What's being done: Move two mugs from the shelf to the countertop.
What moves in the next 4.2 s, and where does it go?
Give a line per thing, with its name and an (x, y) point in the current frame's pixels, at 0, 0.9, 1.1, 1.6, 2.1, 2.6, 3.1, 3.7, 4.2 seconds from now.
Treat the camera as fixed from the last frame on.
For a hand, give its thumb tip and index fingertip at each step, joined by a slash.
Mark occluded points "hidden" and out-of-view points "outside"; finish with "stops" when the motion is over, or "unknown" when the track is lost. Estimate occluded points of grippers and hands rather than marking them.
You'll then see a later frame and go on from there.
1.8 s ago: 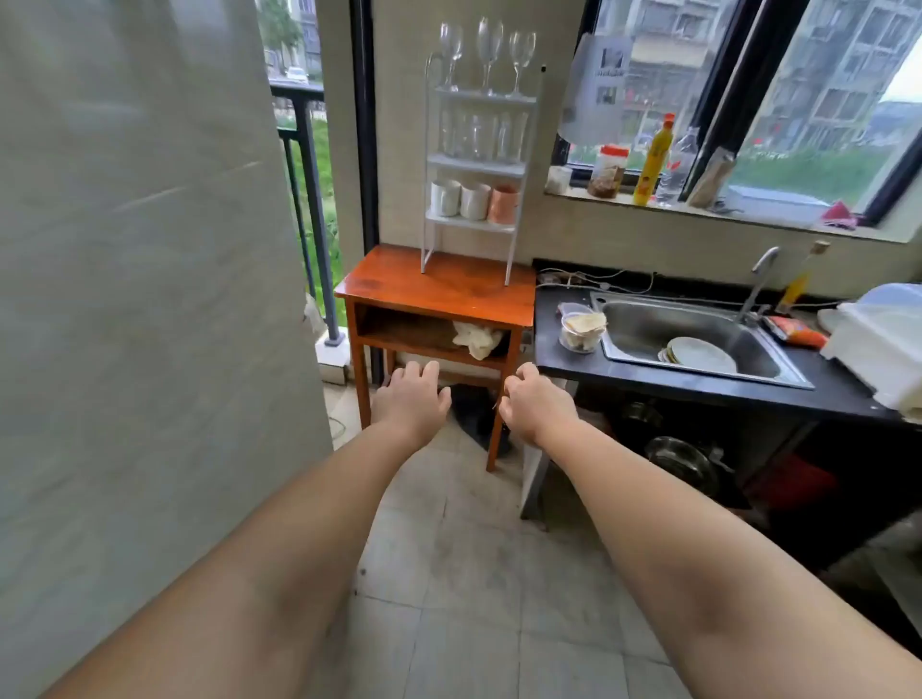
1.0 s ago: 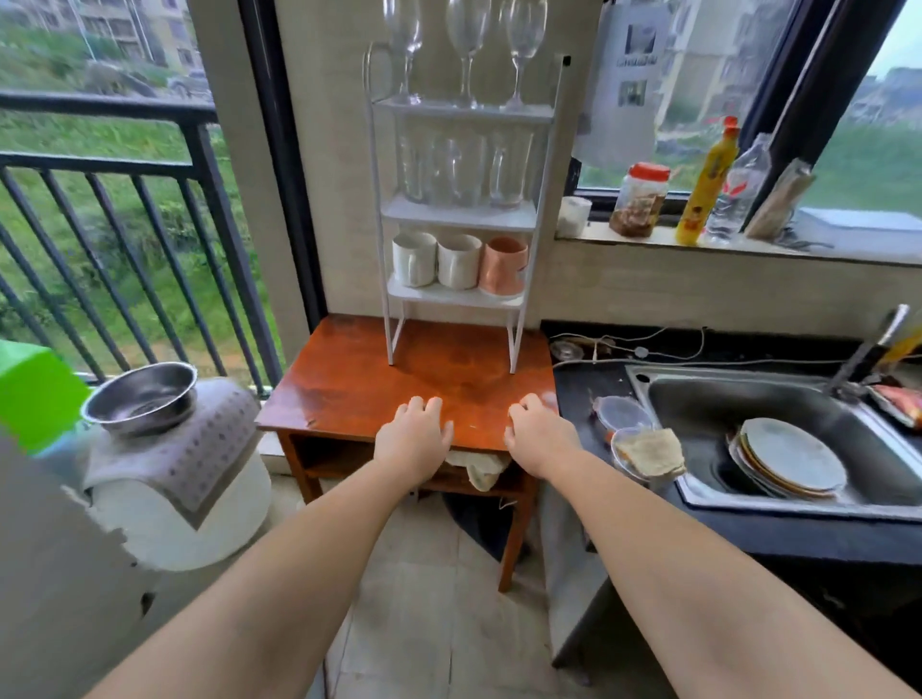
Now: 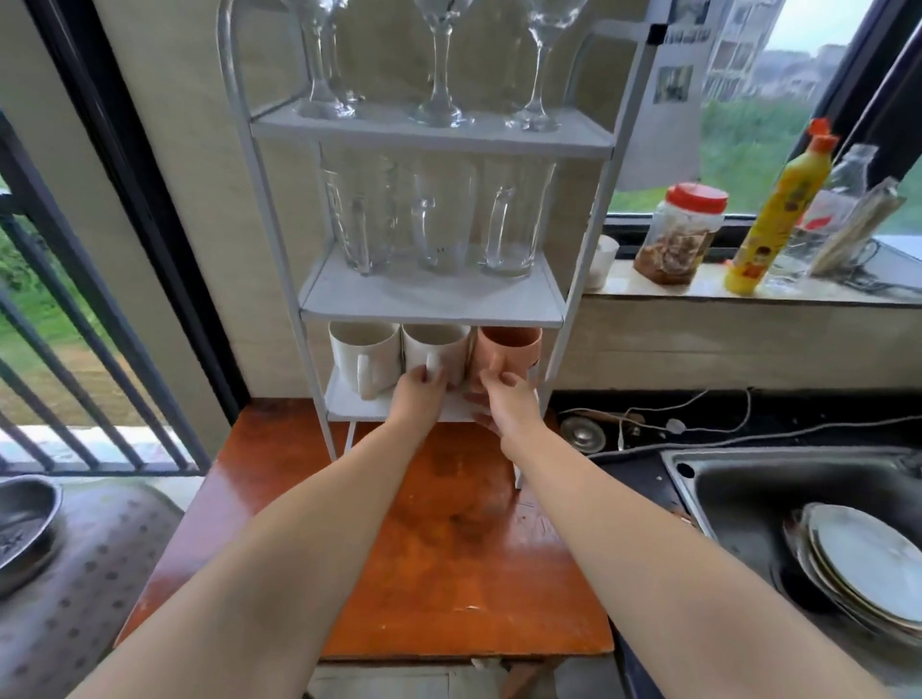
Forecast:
pink ceramic mug: (507, 353) (509, 419) (530, 458) outside hidden hidden hidden hidden hidden
white ceramic mug: (435, 350) (425, 422) (435, 461) (703, 662) outside hidden hidden hidden hidden
left hand: (442, 369)/(448, 383) (416, 421)/(429, 432) (423, 455)/(446, 477) (657, 615)/(674, 665) outside unknown
right hand: (489, 367)/(478, 374) (521, 411)/(508, 453) (550, 447)/(539, 498) (865, 696)/outside unknown

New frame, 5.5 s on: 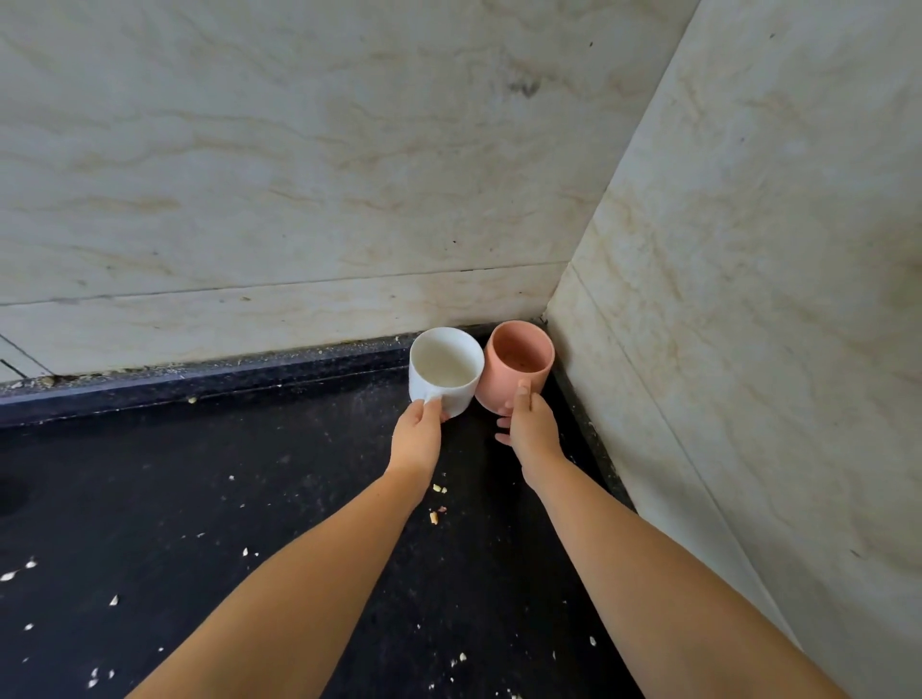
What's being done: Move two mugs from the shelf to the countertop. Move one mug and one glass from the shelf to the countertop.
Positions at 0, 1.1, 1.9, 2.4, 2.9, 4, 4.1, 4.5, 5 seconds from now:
left hand: (432, 396)/(447, 412) outside unknown
right hand: (526, 381)/(505, 399) outside unknown

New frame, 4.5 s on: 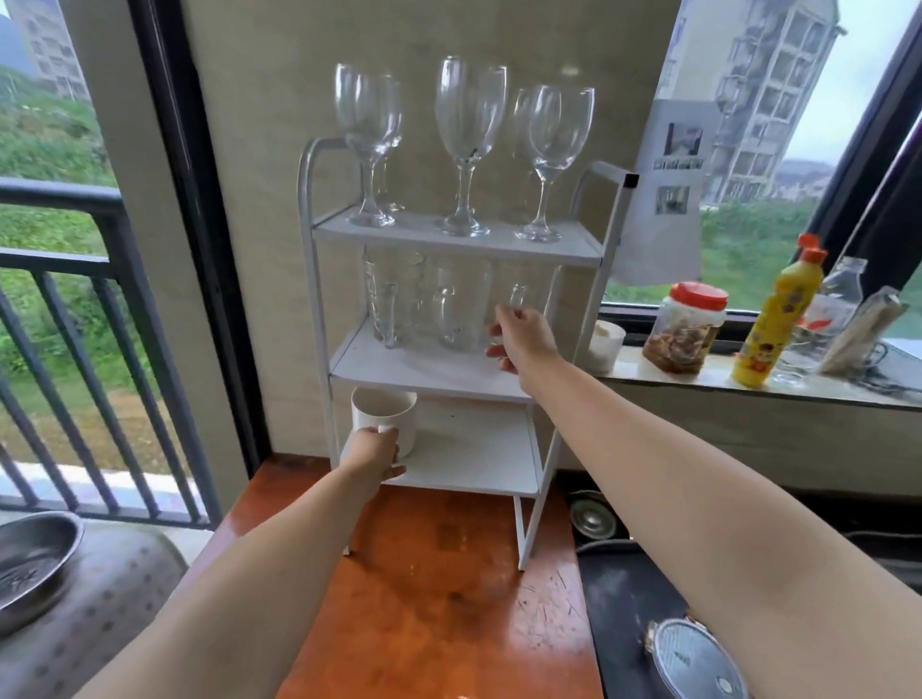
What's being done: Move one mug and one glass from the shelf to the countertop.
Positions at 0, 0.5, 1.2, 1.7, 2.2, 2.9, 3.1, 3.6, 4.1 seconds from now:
white ceramic mug: (385, 419) (391, 435) (398, 597) outside hidden hidden hidden hidden hidden
tall smooth clear glass mug: (524, 303) (530, 319) (583, 590) outside hidden hidden hidden hidden hidden
left hand: (391, 432)/(397, 441) (389, 446)/(389, 441) (384, 601)/(390, 581) outside unknown
right hand: (505, 312)/(492, 321) (515, 306)/(503, 337) (609, 544)/(598, 623) outside unknown

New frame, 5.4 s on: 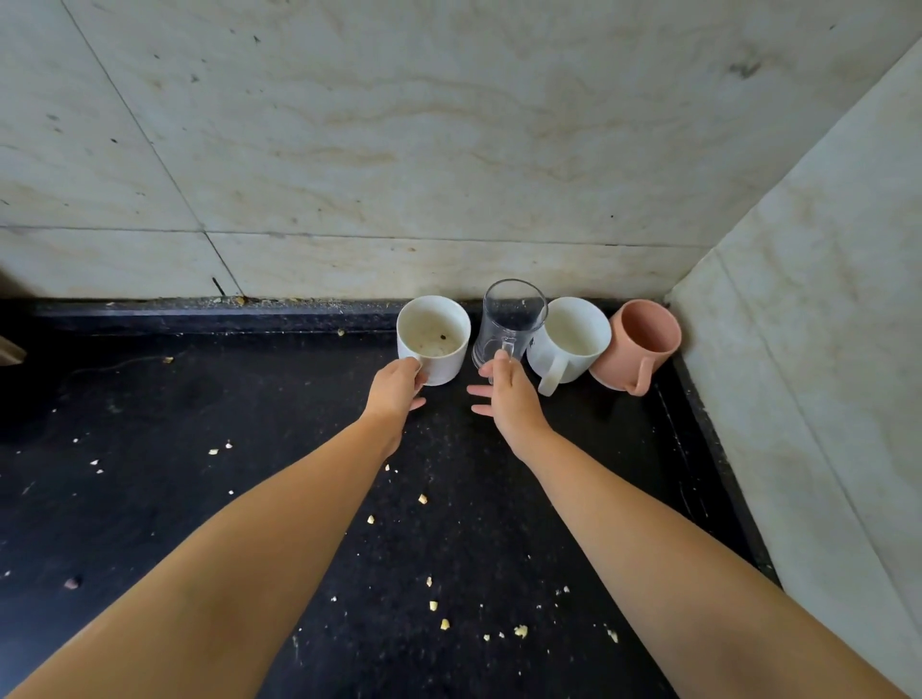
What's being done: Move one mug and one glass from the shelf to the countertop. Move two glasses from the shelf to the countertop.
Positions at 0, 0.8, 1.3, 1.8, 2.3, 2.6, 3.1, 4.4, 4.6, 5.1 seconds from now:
left hand: (414, 368)/(426, 370) (320, 433)/(319, 396) outside unknown
right hand: (498, 352)/(483, 364) (443, 448)/(437, 385) outside unknown

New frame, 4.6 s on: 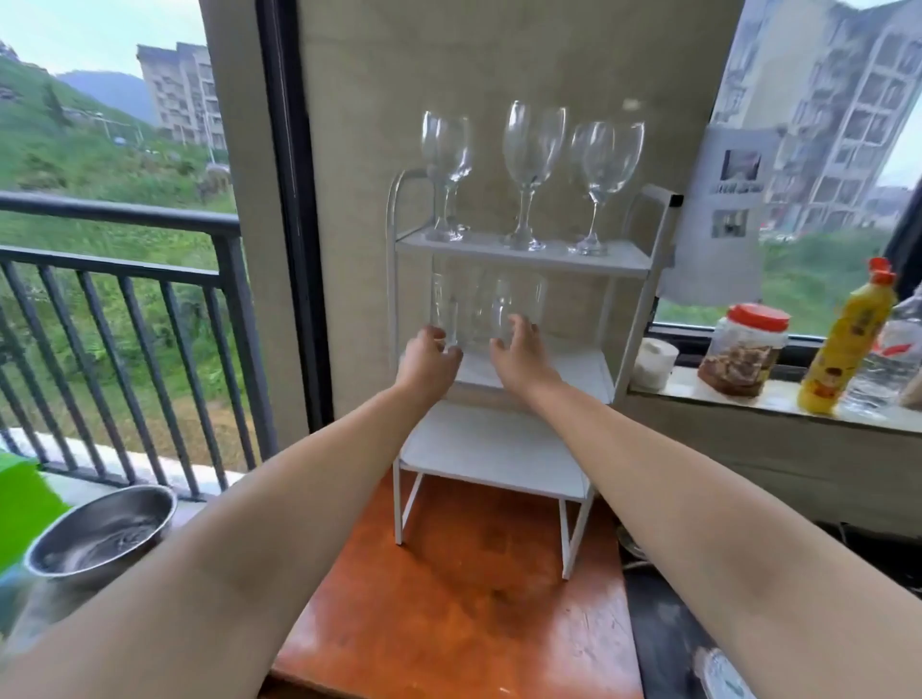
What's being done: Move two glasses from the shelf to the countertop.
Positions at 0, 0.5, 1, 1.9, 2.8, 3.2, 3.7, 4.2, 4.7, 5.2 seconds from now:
patterned clear glass mug: (454, 306) (456, 299) (457, 314) (412, 507) hidden hidden hidden hidden hidden hidden
ribbed clear glass mug: (516, 307) (507, 302) (536, 314) (570, 530) hidden hidden hidden hidden hidden hidden
left hand: (455, 350)/(442, 337) (456, 310)/(464, 319) (450, 307)/(455, 324) (409, 495)/(401, 533) unknown
right hand: (493, 340)/(510, 323) (473, 308)/(474, 319) (516, 303)/(503, 324) (595, 511)/(582, 564) unknown

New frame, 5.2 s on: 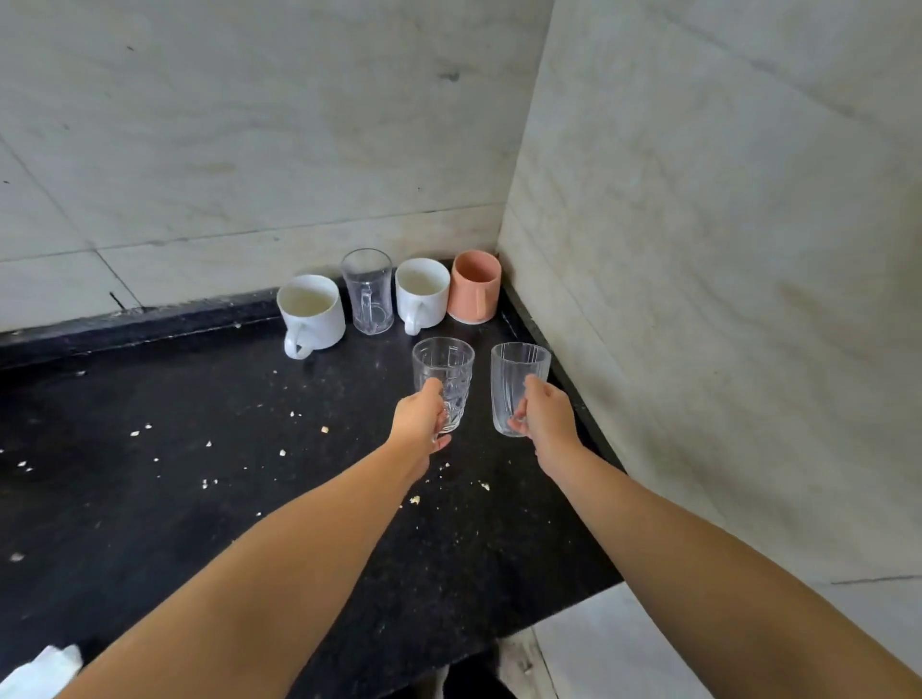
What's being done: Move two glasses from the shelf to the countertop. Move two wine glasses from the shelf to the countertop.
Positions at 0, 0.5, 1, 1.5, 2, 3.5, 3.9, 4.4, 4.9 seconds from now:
patterned clear glass mug: (442, 383) (460, 328) (461, 325) (457, 331) (457, 331) hidden hidden hidden hidden
ribbed clear glass mug: (519, 388) (509, 331) (506, 325) (504, 332) (504, 332) hidden hidden hidden hidden
left hand: (439, 391)/(438, 407) (456, 353)/(459, 361) (456, 361)/(459, 371) (439, 357)/(438, 364) (303, 383)/(304, 372) unknown
right hand: (529, 382)/(518, 403) (517, 331)/(506, 348) (514, 341)/(495, 354) (520, 343)/(517, 353) (379, 372)/(380, 343) unknown

